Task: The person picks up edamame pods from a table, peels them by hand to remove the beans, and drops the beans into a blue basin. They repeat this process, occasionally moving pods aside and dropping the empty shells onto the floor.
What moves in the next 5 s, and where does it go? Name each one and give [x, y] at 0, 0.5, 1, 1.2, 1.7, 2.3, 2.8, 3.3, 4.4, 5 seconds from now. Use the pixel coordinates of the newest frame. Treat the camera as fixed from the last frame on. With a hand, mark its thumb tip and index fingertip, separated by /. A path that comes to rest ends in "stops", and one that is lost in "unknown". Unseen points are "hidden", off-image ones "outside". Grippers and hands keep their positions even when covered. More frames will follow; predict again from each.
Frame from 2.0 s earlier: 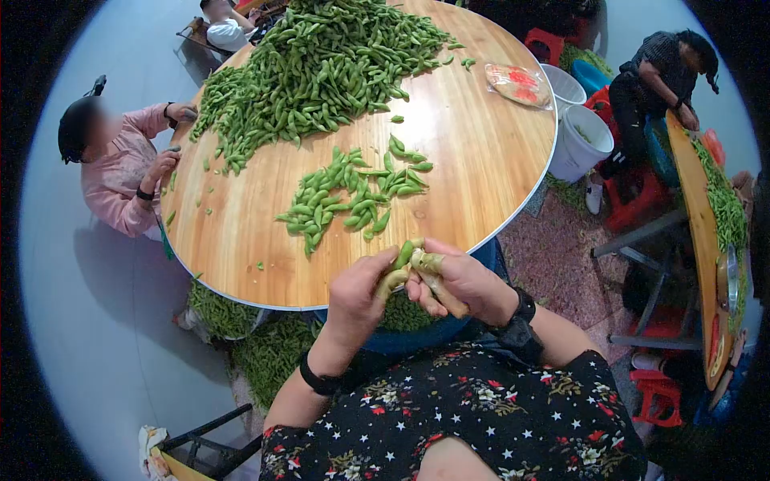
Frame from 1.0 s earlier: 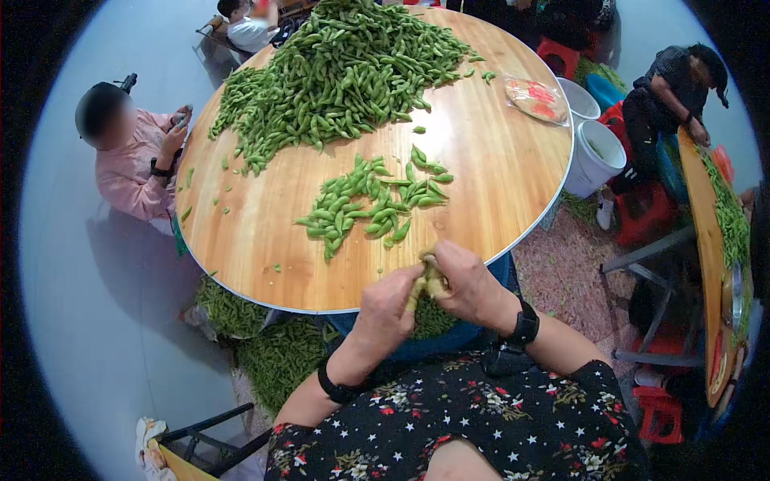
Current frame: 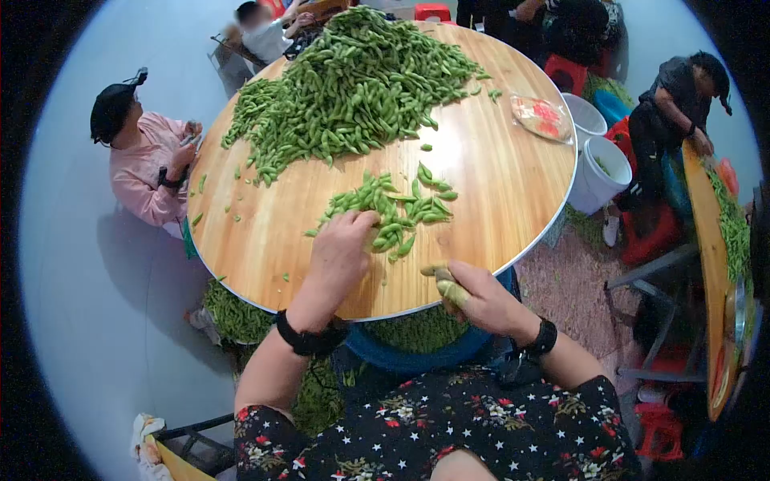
small wooden-handled knife: [444, 278] [440, 277] [452, 312] [451, 313] [443, 278] [441, 274] [431, 279] [420, 284] [445, 320] [435, 282]
green edamame pod: hidden [418, 259] [421, 277] [421, 274] [423, 281] [420, 281] hidden hidden hidden hidden
left hand: [366, 237]/[378, 217] [405, 274]/[417, 245] [413, 288]/[420, 267] [415, 286]/[413, 272] [412, 291]/[417, 284] [414, 291]/[414, 288] [316, 276]/[321, 255] [362, 259]/[367, 244] [409, 293]/[410, 280] [405, 311]/[419, 282]
right hand: [441, 285]/[431, 269] [432, 276]/[423, 276] [432, 281]/[418, 284] [428, 280]/[418, 283] [430, 287]/[439, 272] [428, 287]/[431, 279] [426, 332]/[426, 322] [417, 289]/[402, 285] [423, 287]/[413, 288] [427, 297]/[435, 281]

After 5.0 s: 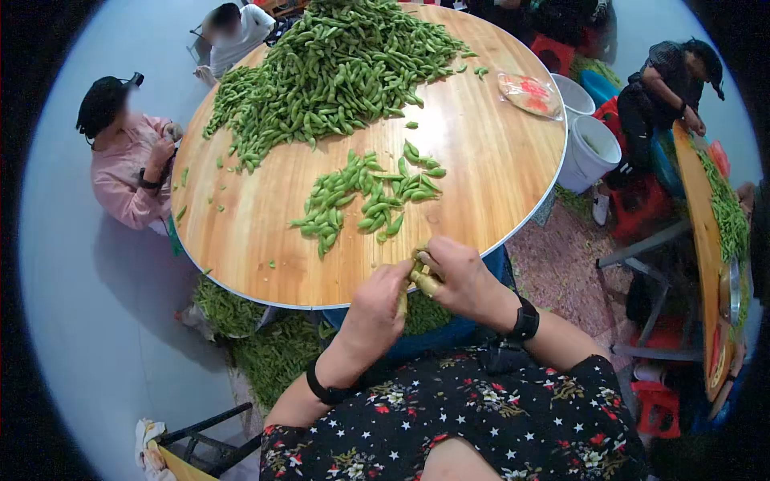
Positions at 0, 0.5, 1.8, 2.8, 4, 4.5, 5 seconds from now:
small wooden-handled knife: [427, 261] [416, 260] [433, 283] [442, 299] [443, 247] [437, 267] [423, 279]
green edamame pod: [416, 266] [399, 285] hidden hidden hidden hidden hidden
green edamame pod: hidden hidden [403, 251] [407, 266] [409, 261] [409, 273] [396, 303]
left hand: [397, 293]/[410, 261] [384, 302]/[393, 279] [386, 260]/[395, 247] [396, 281]/[397, 262] [390, 258]/[391, 256] [400, 279]/[402, 271] [388, 317]/[389, 307]
right hand: [419, 277]/[426, 260] [422, 271]/[422, 259] [417, 263]/[403, 256] [417, 268]/[405, 272] [429, 264]/[432, 258] [419, 275]/[418, 262] [413, 295]/[411, 290]

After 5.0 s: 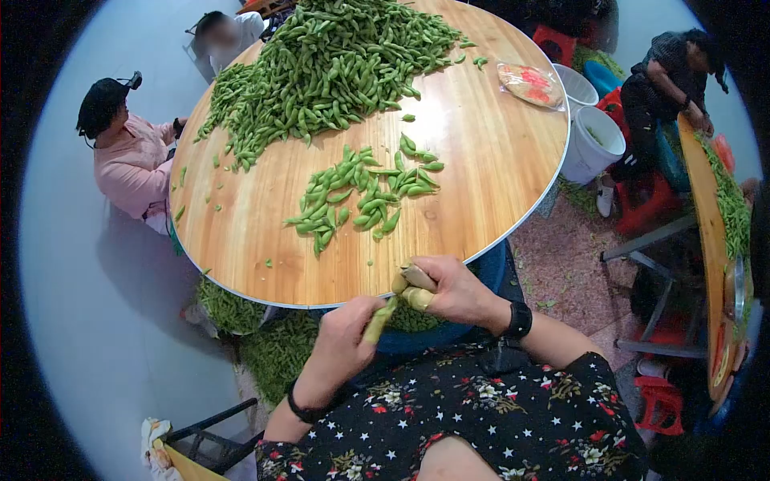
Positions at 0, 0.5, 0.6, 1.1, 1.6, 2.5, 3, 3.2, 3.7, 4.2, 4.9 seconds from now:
small wooden-handled knife: [419, 278] hidden hidden hidden hidden hidden [423, 296] hidden hidden hidden [440, 252]
green edamame pod: hidden hidden hidden hidden [394, 262] [403, 274] [411, 303] [410, 289] [411, 276] hidden hidden
left hand: [383, 317]/[384, 308] [373, 199]/[377, 184] [391, 156]/[401, 147] [378, 167]/[382, 154] [385, 275]/[397, 250] [386, 283]/[386, 275] [390, 311]/[399, 300] [389, 296]/[399, 286] [397, 288]/[400, 271] [352, 254]/[351, 239] [397, 229]/[405, 209]
right hand: [409, 294]/[407, 290] outside outside [575, 475]/[544, 471] [423, 286]/[422, 283] [420, 283]/[414, 274] [424, 297]/[419, 310] [418, 288]/[416, 300] [416, 279]/[419, 275] [420, 285]/[424, 281] [435, 245]/[412, 235]

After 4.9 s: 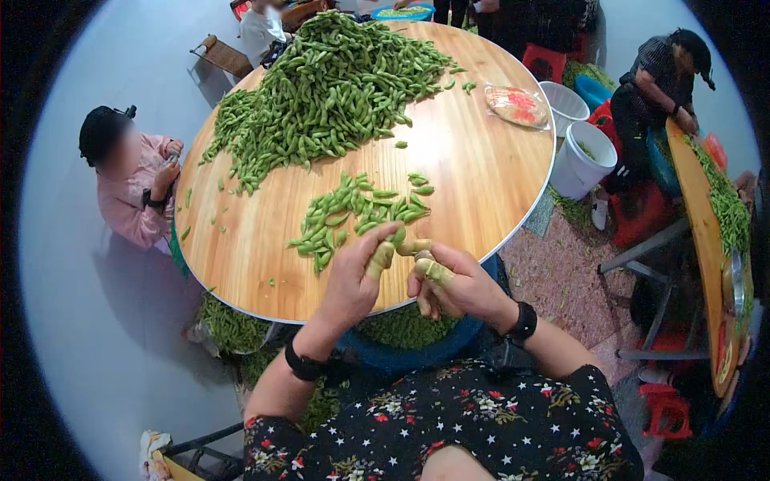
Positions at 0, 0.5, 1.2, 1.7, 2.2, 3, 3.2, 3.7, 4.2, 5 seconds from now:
small wooden-handled knife: [428, 268] [420, 277] [438, 308] [428, 276] [426, 276] [424, 271] [421, 277] [421, 284] [422, 291] [398, 284]
green edamame pod: [397, 237] [400, 252] [402, 272] [398, 279] [404, 291] [399, 284] [399, 291] hidden hidden hidden
left hand: [388, 247]/[396, 229] [388, 270]/[398, 239] [398, 286]/[392, 261] [390, 291]/[391, 282] [401, 300]/[396, 294] [394, 290]/[393, 275] [393, 297]/[392, 284] [328, 343]/[321, 327] [368, 206]/[374, 197] [364, 273]/[371, 245]
right hand: [423, 261]/[403, 253] [409, 267]/[400, 267] [414, 270]/[404, 277] [407, 284]/[412, 270] [408, 288]/[414, 280] [408, 280]/[405, 275] [405, 288]/[405, 282] [405, 316]/[401, 308] [416, 294]/[402, 283] [386, 269]/[374, 259]

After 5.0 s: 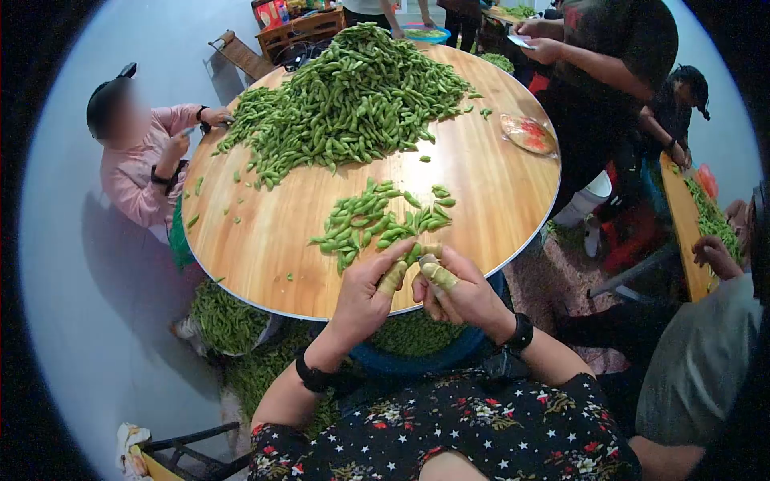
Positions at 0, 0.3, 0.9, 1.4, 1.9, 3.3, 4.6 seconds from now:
small wooden-handled knife: [436, 279] [421, 306] [431, 328] [462, 309] [453, 273] [459, 279] [460, 293]
green edamame pod: [413, 254] [407, 268] [396, 296] [437, 273] [430, 270] hidden hidden
left hand: [403, 267]/[411, 242] [380, 307]/[389, 268] [391, 316]/[387, 298] [425, 292]/[428, 269] [415, 282]/[421, 267] [365, 145]/[359, 140] [431, 282]/[438, 253]
right hand: [427, 264]/[412, 256] [406, 291]/[396, 282] [411, 293]/[399, 296] [445, 272]/[431, 280] [439, 279]/[443, 269] [457, 286]/[450, 275] [452, 285]/[433, 272]

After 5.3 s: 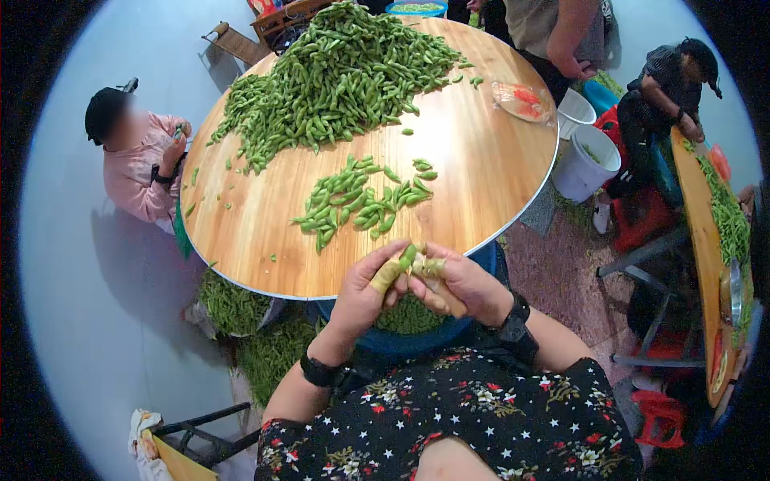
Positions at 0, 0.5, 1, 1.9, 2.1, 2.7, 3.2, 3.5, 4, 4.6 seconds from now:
small wooden-handled knife: [440, 291] [422, 266] [410, 250] [414, 251] [415, 251] [417, 259] [433, 246] [446, 240] [424, 278] [425, 254]
green edamame pod: hidden hidden hidden hidden hidden [398, 229] [422, 221] [435, 204] [396, 249] [405, 251]
left hand: [400, 266]/[407, 245] [388, 258]/[392, 248] [396, 286]/[402, 255] [332, 212]/[332, 203] [353, 213]/[353, 203] [385, 244]/[392, 217] [349, 144]/[348, 110] [371, 156]/[379, 133] [383, 263]/[388, 233] [393, 269]/[389, 245]
right hand: [415, 256]/[403, 258] [406, 260]/[406, 255] [412, 259]/[413, 251] [411, 291]/[404, 275] [409, 260]/[393, 255] [406, 245]/[394, 240] [420, 215]/[406, 214] [431, 204]/[417, 202] [406, 255]/[396, 258] [404, 262]/[402, 268]

